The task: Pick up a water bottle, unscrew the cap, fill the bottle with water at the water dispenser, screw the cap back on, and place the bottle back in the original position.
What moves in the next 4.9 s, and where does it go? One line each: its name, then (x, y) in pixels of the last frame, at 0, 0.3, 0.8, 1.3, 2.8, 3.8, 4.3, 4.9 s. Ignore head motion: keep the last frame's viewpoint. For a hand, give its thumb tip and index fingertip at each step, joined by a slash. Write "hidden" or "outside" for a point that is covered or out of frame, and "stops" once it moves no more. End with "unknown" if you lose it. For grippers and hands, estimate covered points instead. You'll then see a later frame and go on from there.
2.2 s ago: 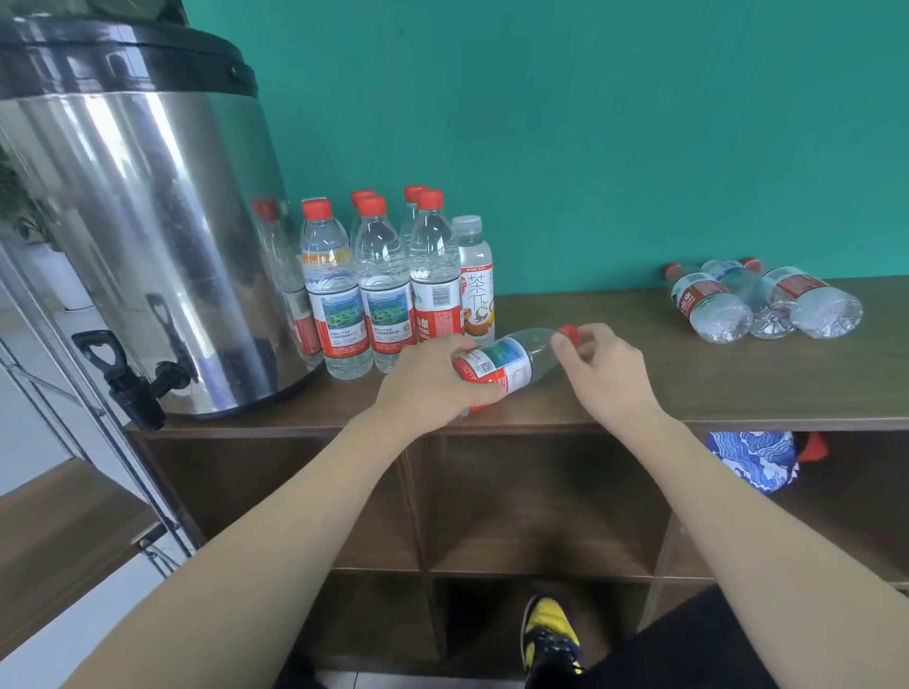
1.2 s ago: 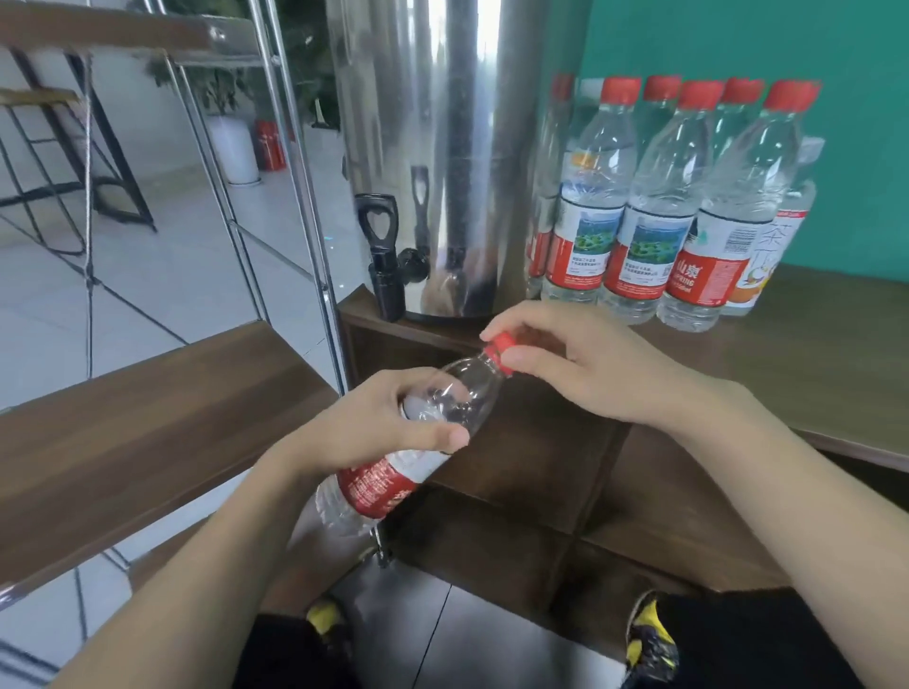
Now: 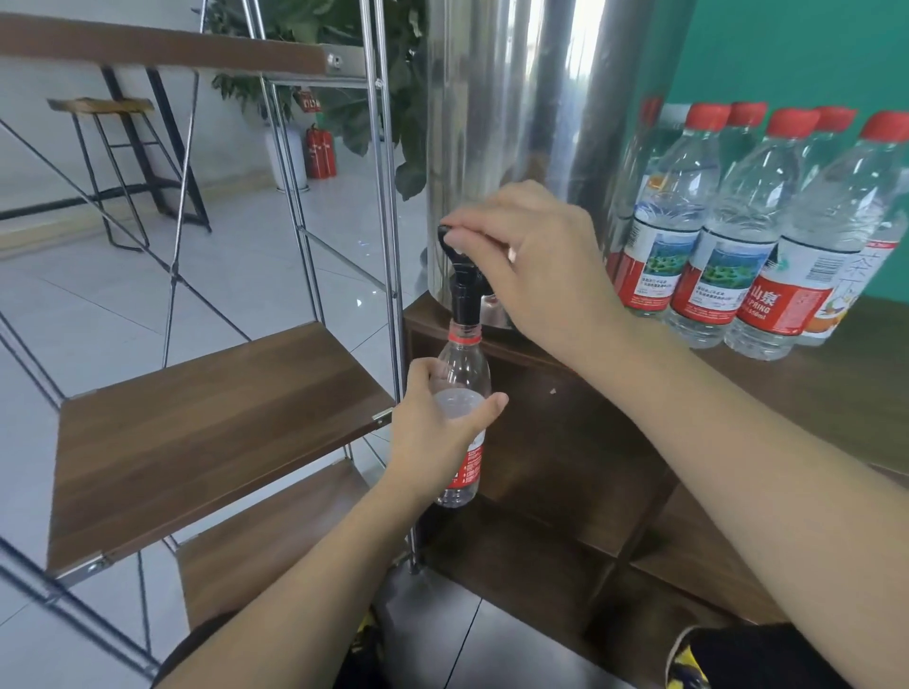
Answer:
black dispenser tap lever: (452, 243) (449, 286) stops
right hand: (465, 224)/(458, 218) (510, 295)/(509, 257) (582, 357)/(588, 328) (585, 359)/(587, 348) (585, 358)/(587, 347) (579, 373)/(591, 353) stops

